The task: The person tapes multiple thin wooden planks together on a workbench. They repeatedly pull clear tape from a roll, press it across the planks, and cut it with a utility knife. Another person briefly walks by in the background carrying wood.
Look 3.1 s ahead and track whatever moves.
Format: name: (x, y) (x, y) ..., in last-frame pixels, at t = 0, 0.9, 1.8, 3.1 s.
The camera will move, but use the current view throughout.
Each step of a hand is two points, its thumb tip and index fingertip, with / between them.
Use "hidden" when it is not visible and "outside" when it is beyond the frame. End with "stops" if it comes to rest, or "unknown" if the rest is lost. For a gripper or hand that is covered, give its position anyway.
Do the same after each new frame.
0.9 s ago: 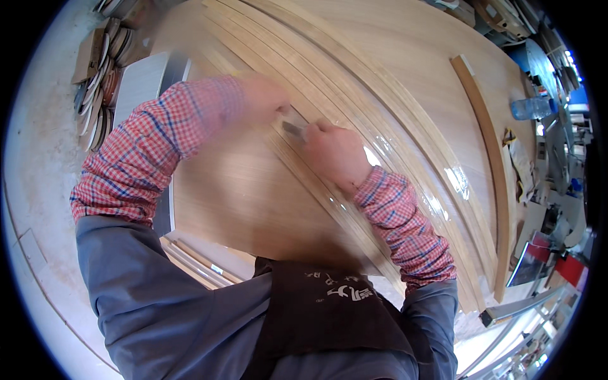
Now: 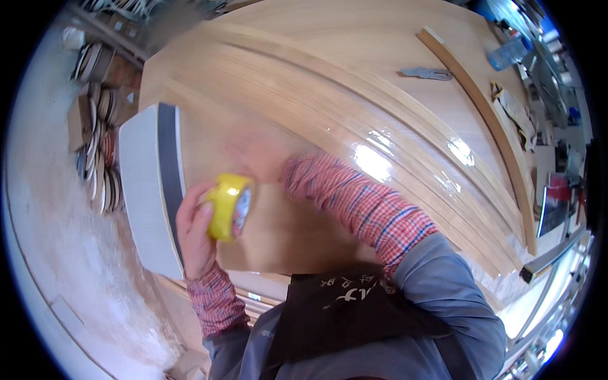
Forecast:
yellowish roll of clear tape: (230, 206) (359, 212) (429, 232) (496, 148)
left hand: (214, 199)/(218, 178) (344, 189)/(356, 168) (386, 212)/(400, 174) (488, 198)/(504, 188)
right hand: (238, 170)/(232, 143) (364, 187)/(362, 171) (409, 203)/(416, 188) (457, 307)/(460, 304)

